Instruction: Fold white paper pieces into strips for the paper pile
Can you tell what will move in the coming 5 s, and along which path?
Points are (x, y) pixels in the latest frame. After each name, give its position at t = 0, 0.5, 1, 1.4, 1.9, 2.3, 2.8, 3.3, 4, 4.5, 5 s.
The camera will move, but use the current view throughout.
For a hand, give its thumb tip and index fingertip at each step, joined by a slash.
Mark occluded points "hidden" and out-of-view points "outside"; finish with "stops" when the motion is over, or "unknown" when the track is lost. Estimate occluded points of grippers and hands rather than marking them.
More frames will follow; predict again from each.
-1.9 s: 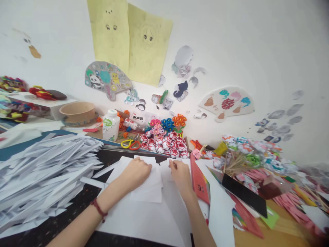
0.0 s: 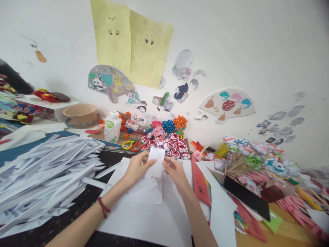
white paper piece: (156, 163) (156, 167) (162, 163) (158, 161) (163, 158) (163, 158) (162, 163) (158, 166) (157, 166) (154, 169) (153, 173)
left hand: (156, 160)/(154, 159) (156, 159)/(156, 165) (157, 160)/(161, 159) (152, 159)/(154, 157) (152, 164)/(162, 154) (151, 167)/(165, 155) (158, 163)/(160, 152) (155, 159)/(158, 160) (156, 159)/(156, 161) (155, 157)/(154, 161) (154, 157)/(151, 165)
right hand: (163, 162)/(161, 160) (165, 161)/(164, 165) (168, 160)/(170, 166) (164, 161)/(166, 167) (165, 160)/(161, 163) (169, 158)/(164, 158) (168, 158)/(165, 165) (164, 160)/(162, 163) (165, 161)/(162, 166) (162, 163)/(160, 169) (161, 164)/(160, 173)

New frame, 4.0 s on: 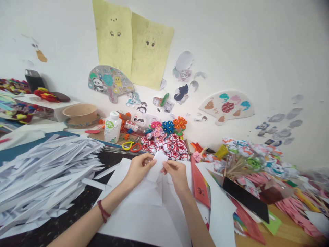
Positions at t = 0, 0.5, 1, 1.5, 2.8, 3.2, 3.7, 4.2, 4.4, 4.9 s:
white paper piece: (157, 167) (154, 170) (154, 174) (156, 172) (169, 168) (162, 169) (157, 176) (161, 171) (164, 166) (156, 172)
left hand: (156, 160)/(156, 162) (155, 158)/(154, 162) (155, 158)/(151, 166) (155, 161)/(152, 170) (160, 168)/(158, 174) (157, 163)/(157, 169) (158, 165)/(156, 174) (155, 165)/(156, 172) (151, 162)/(151, 168) (153, 158)/(151, 163)
right hand: (165, 162)/(162, 167) (162, 164)/(160, 170) (161, 165)/(160, 174) (163, 164)/(162, 172) (176, 158)/(179, 169) (169, 160)/(171, 167) (162, 166)/(161, 169) (171, 162)/(169, 165) (180, 159)/(178, 160) (164, 166)/(165, 170)

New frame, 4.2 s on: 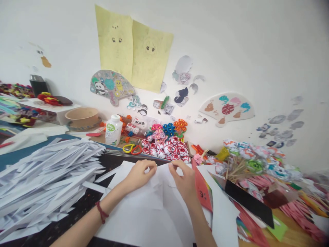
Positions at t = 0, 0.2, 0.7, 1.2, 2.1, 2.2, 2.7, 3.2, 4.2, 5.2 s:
white paper piece: (161, 174) (164, 169) (157, 175) (161, 188) (149, 161) (148, 157) (161, 168) (164, 165) (164, 164) (159, 169)
left hand: (155, 168)/(157, 175) (152, 165)/(152, 171) (154, 161)/(152, 166) (159, 169)/(158, 175) (144, 151)/(143, 153) (142, 149)/(142, 150) (158, 166)/(158, 166) (164, 174)/(164, 160) (162, 176)/(165, 161) (154, 163)/(155, 153)
right hand: (172, 165)/(170, 168) (180, 161)/(179, 163) (165, 169)/(166, 173) (161, 174)/(159, 178) (170, 175)/(168, 178) (166, 173)/(164, 175) (164, 167)/(163, 156) (165, 167)/(164, 158) (165, 168)/(163, 160) (164, 168)/(162, 164)

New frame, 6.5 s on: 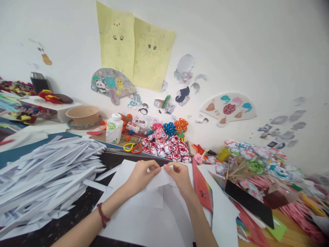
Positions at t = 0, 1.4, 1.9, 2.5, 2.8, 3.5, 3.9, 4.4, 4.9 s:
white paper piece: (159, 179) (157, 185) (173, 167) (163, 185) (160, 181) (160, 166) (162, 164) (165, 166) (158, 171)
left hand: (161, 168)/(160, 172) (159, 172)/(158, 179) (155, 163)/(155, 165) (160, 166)/(155, 175) (157, 162)/(156, 170) (154, 158)/(155, 161) (155, 160)/(154, 160) (162, 172)/(164, 163) (158, 164)/(158, 164)
right hand: (166, 166)/(166, 168) (163, 169)/(158, 172) (187, 161)/(182, 162) (162, 169)/(161, 174) (164, 173)/(164, 178) (160, 172)/(163, 154) (165, 165)/(171, 149) (164, 167)/(169, 151) (169, 164)/(168, 152)

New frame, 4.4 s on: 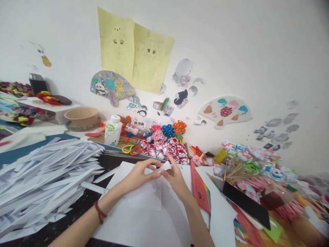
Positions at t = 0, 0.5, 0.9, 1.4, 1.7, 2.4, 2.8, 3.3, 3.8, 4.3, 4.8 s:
white paper piece: (163, 168) (157, 173) (154, 183) (151, 191) (152, 196) (153, 196) (156, 194) (156, 183) (159, 174) stops
left hand: (160, 174)/(163, 165) (156, 165)/(157, 166) (159, 168)/(158, 170) (159, 171)/(156, 172) (158, 174)/(159, 178) (161, 172)/(160, 175) (160, 169)/(158, 172) (156, 164)/(151, 169) (155, 161)/(153, 166) (155, 162)/(148, 169) (155, 161)/(149, 169)
right hand: (163, 169)/(168, 153) (168, 166)/(166, 154) (163, 171)/(161, 172) (162, 174)/(159, 176) (161, 176)/(158, 178) (161, 174)/(160, 177) (163, 172)/(161, 174) (165, 168)/(164, 171) (166, 168)/(163, 168) (167, 166)/(164, 170) (167, 165)/(164, 169)

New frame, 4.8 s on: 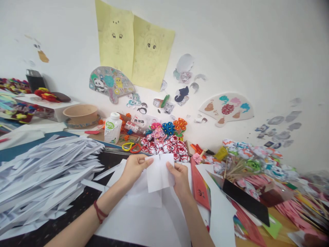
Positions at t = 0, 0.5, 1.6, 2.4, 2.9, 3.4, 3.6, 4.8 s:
white paper piece: (159, 172) (155, 169) hidden (154, 157) (143, 146) (154, 158) (154, 159) (157, 168)
torn white paper half: hidden (170, 167) (167, 162) (168, 156) (182, 153) (158, 159) hidden hidden
left hand: (155, 159)/(149, 167) (155, 158)/(153, 161) unknown
right hand: (168, 163)/(165, 167) (173, 161)/(167, 163) (166, 165)/(164, 166) (167, 164)/(165, 167) (176, 161)/(175, 164) (163, 165)/(155, 175) (162, 166)/(152, 177) (158, 172)/(159, 178)

